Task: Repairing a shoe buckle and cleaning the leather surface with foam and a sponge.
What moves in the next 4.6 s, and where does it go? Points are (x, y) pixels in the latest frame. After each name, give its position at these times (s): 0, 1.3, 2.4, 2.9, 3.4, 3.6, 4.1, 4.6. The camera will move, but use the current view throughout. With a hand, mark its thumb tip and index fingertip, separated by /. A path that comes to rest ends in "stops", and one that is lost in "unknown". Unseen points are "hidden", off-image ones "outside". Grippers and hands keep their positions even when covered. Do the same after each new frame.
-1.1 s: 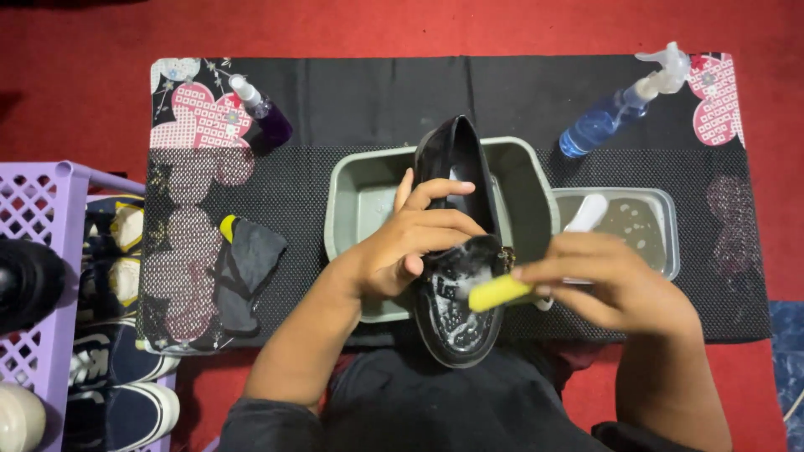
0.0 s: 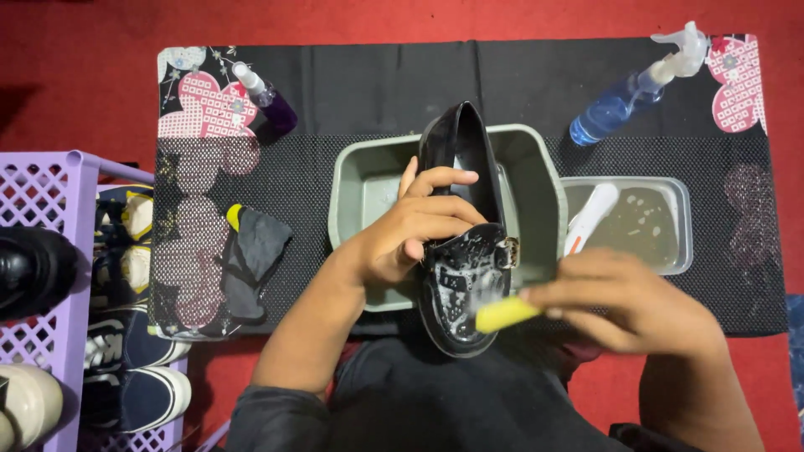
yellow cleaning brush: (521, 309) (510, 328) (489, 295) (501, 311) (524, 305) (532, 272) (496, 270) (497, 268)
left hand: (408, 251)/(484, 244) (416, 251)/(482, 244) (416, 253)/(483, 244) (415, 253)/(483, 243) (416, 252)/(483, 244) (416, 254)/(482, 245) (415, 261)/(477, 247) (392, 268)/(461, 244)
right hand: (559, 302)/(527, 288) (542, 317)/(516, 302) (525, 300)/(486, 291) (543, 310)/(510, 303) (559, 313)/(533, 296) (560, 287)/(535, 274) (536, 266)/(508, 259) (538, 279)/(507, 267)

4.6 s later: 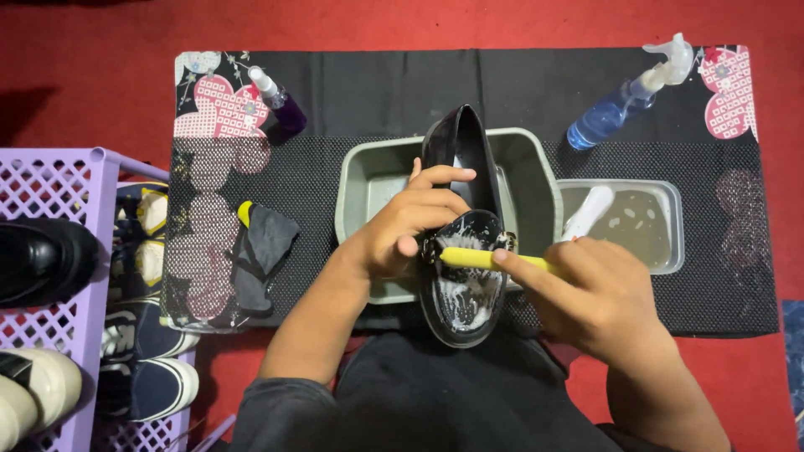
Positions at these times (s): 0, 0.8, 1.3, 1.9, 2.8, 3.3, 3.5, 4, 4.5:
black leather loafer with buckle: (466, 229) (449, 223) (449, 222) (460, 226) stops
yellow cleaning brush: (492, 260) (481, 273) (475, 268) (504, 289) (533, 240) (506, 256) (507, 233) (505, 249) (515, 249)
left hand: (394, 256)/(460, 239) (399, 201)/(422, 245) (391, 199)/(411, 246) (415, 245)/(472, 234) (413, 240)/(489, 234) stops
right hand: (531, 270)/(502, 259) (527, 268)/(486, 267) (518, 274)/(480, 264) (530, 292)/(515, 276) (556, 246)/(539, 227) (531, 263)/(511, 249) (534, 242)/(513, 225) (533, 249)/(512, 231) (545, 258)/(524, 243)

